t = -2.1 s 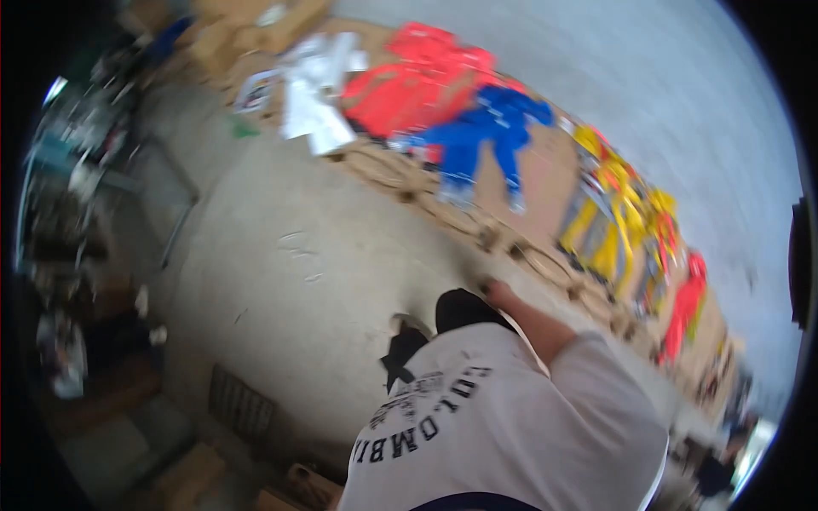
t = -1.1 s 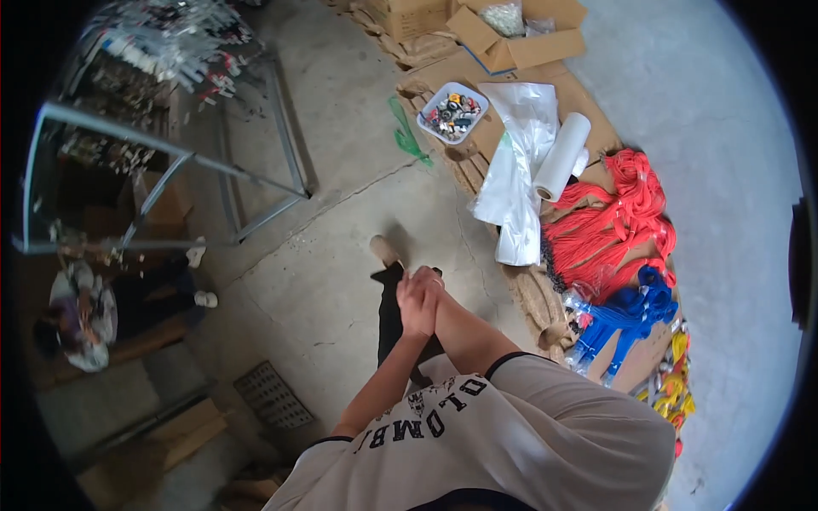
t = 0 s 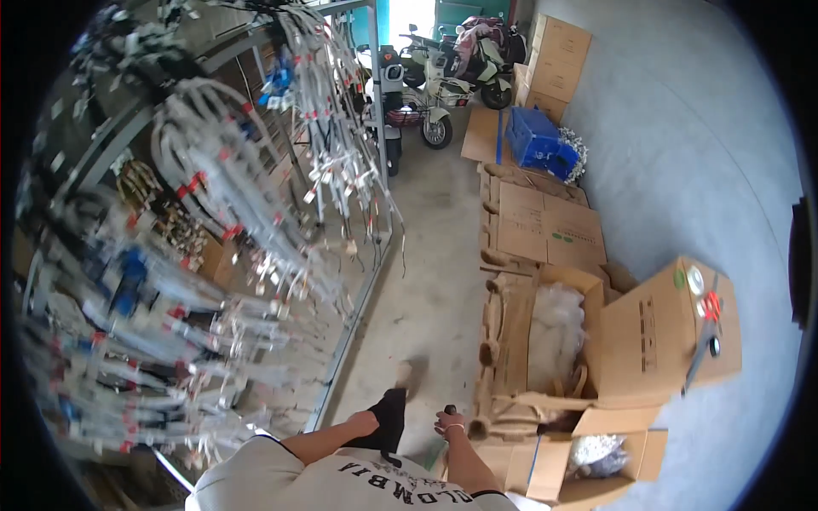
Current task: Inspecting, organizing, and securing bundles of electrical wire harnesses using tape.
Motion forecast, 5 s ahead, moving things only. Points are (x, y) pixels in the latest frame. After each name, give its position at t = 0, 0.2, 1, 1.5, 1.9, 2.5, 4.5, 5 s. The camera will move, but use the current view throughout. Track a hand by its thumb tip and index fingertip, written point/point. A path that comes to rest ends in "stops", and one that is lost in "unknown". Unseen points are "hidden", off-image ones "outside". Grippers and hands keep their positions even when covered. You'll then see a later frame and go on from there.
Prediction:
black tape roll: (450, 410) (477, 367) (468, 190) (437, 163) (416, 147) (331, 142) (196, 248) (210, 192)
left hand: (378, 424)/(375, 426) (413, 354)/(411, 353) (422, 186)/(421, 189) (402, 148)/(402, 151) (359, 167)/(359, 171) (310, 166)/(311, 168) (234, 215)/(236, 217) (212, 184)/(223, 192)
right hand: (439, 416)/(443, 416) (463, 372)/(467, 372) (469, 195)/(471, 198) (440, 166)/(437, 166) (419, 148)/(418, 150) (334, 142)/(333, 144) (200, 240)/(201, 247) (207, 188)/(210, 193)

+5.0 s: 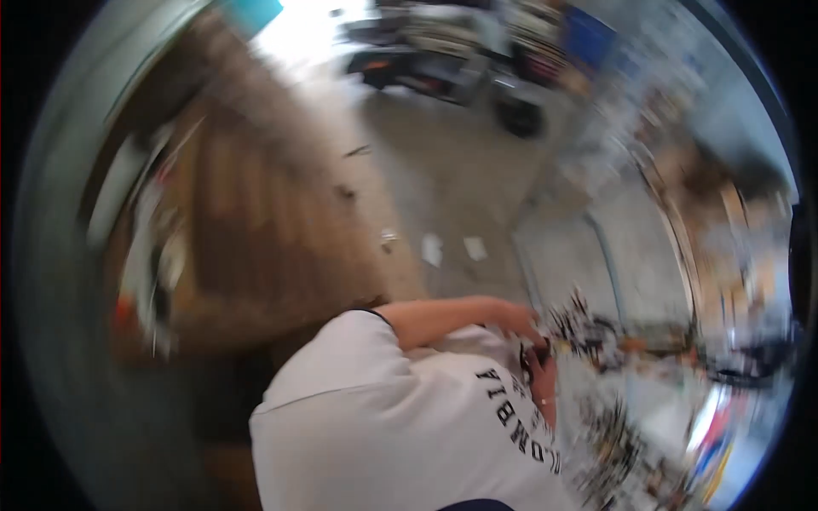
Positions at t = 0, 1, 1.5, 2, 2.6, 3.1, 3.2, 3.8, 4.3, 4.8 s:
black tape roll: (539, 351) (187, 283) hidden hidden hidden hidden hidden hidden hidden hidden
bundle of black wire harnesses with white connectors: (645, 342) (645, 342) (645, 342) (645, 342) (645, 342) (634, 348) (634, 347) (633, 366) (621, 365) (632, 360)
left hand: (537, 341)/(536, 328) (197, 283)/(184, 286) (351, 281)/(343, 269) (494, 355)/(508, 344) (531, 347)/(557, 331) (535, 367)/(573, 354) (534, 368)/(572, 357) (594, 325)/(609, 328) (556, 364)/(580, 336) (534, 330)/(543, 330)
right hand: (527, 353)/(528, 350) (521, 374)/(521, 368) (527, 409)/(528, 404) (579, 396)/(589, 387) (583, 381)/(616, 386) (575, 365)/(591, 370) (576, 363)/(591, 369) (578, 381)/(590, 378) (559, 402)/(574, 381) (562, 384)/(573, 369)

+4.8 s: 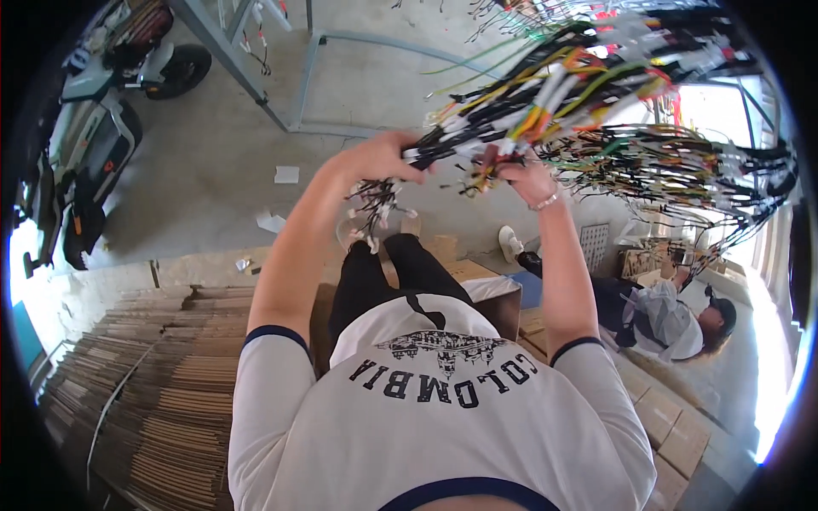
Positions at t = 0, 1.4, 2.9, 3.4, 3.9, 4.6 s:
bundle of black wire harnesses with white connectors: (550, 102) (517, 145) (491, 197) (430, 273) (404, 279) (322, 347)
left hand: (422, 179)/(427, 167) (378, 255)/(392, 220) (347, 231)/(341, 209) (325, 252)/(301, 234) (410, 310)/(398, 301) (275, 308)/(264, 304)
right hand: (498, 174)/(489, 153) (359, 191)/(333, 177) (339, 206)/(314, 188) (343, 234)/(318, 219) (340, 237)/(319, 214) (339, 257)/(335, 247)

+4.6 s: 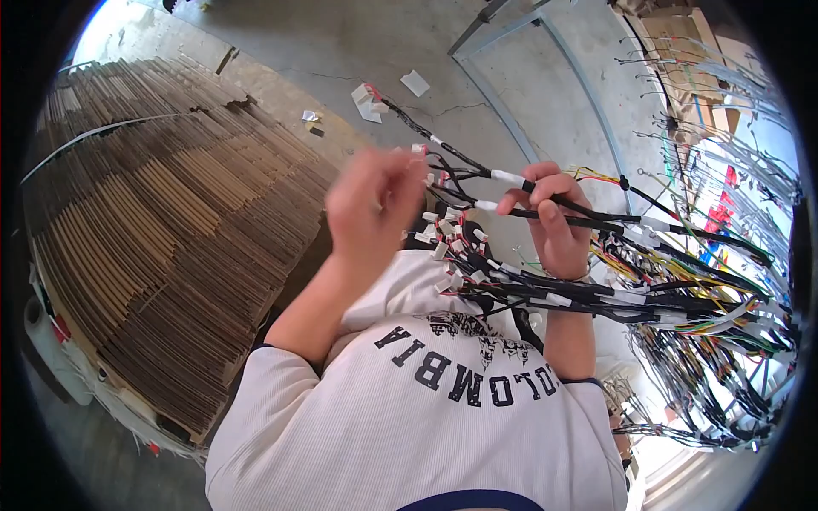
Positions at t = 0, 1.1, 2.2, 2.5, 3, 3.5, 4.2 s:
bundle of black wire harnesses with white connectors: (607, 291) (600, 304) (611, 308) (609, 305) (600, 307) (607, 309) (596, 304)
left hand: (421, 184)/(420, 172) (394, 155)/(408, 140) (342, 116)/(363, 93) (366, 96)/(397, 102) (352, 110)/(374, 140) (312, 113)/(334, 115) (421, 177)/(455, 164)
right hand: (548, 208)/(535, 194) (553, 234)/(542, 172) (540, 253)/(544, 192) (538, 254)/(543, 194) (542, 259)/(545, 202) (530, 244)/(550, 167) (523, 235)/(553, 148)

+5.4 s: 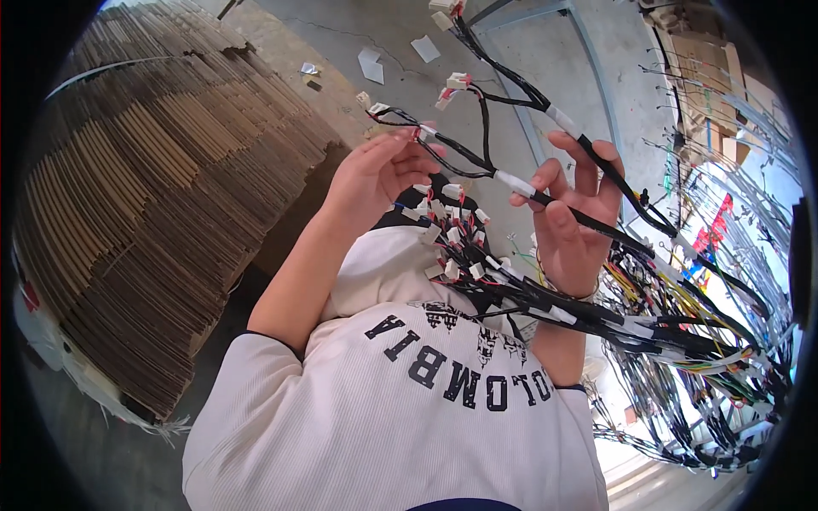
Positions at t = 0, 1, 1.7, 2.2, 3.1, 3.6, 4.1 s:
bundle of black wire harnesses with white connectors: (601, 319) (590, 317) (614, 315) (633, 304) (640, 305) (633, 307) (617, 301)
left hand: (398, 127)/(429, 128) (353, 137)/(386, 132) (427, 140)/(433, 118) (527, 267)/(542, 249) (521, 227)/(520, 207) (468, 146)/(479, 79) (443, 244)/(428, 163)
right hand: (559, 207)/(597, 137) (572, 209)/(604, 139) (587, 180)/(607, 119) (580, 164)/(608, 109) (566, 183)/(592, 118) (563, 187)/(581, 131) (586, 168)/(580, 132)

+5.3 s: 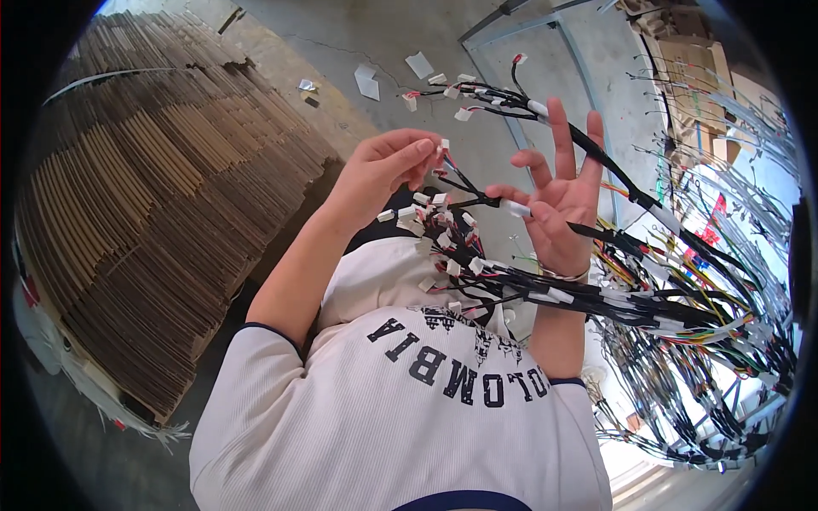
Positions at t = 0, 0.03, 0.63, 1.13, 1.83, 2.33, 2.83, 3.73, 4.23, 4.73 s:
bundle of black wire harnesses with white connectors: (607, 298) (607, 298) (596, 298) (591, 299) (592, 307) (579, 305) (581, 305) (605, 300) (621, 290) (623, 284)
left hand: (423, 147)/(439, 139) (422, 144)/(439, 142) (415, 144)/(448, 140) (399, 143)/(438, 140) (373, 106)/(405, 105) (350, 117)/(382, 109) (342, 110)/(391, 98) (483, 201)/(496, 185) (512, 263)/(530, 237) (509, 215)/(525, 196)
right hand: (533, 205)/(597, 115) (531, 205)/(596, 115) (551, 218)/(583, 114) (548, 224)/(581, 115) (545, 245)/(585, 123) (542, 267)/(583, 128) (543, 263)/(583, 126) (566, 176)/(588, 109) (567, 175)/(585, 108) (561, 171)/(571, 120)

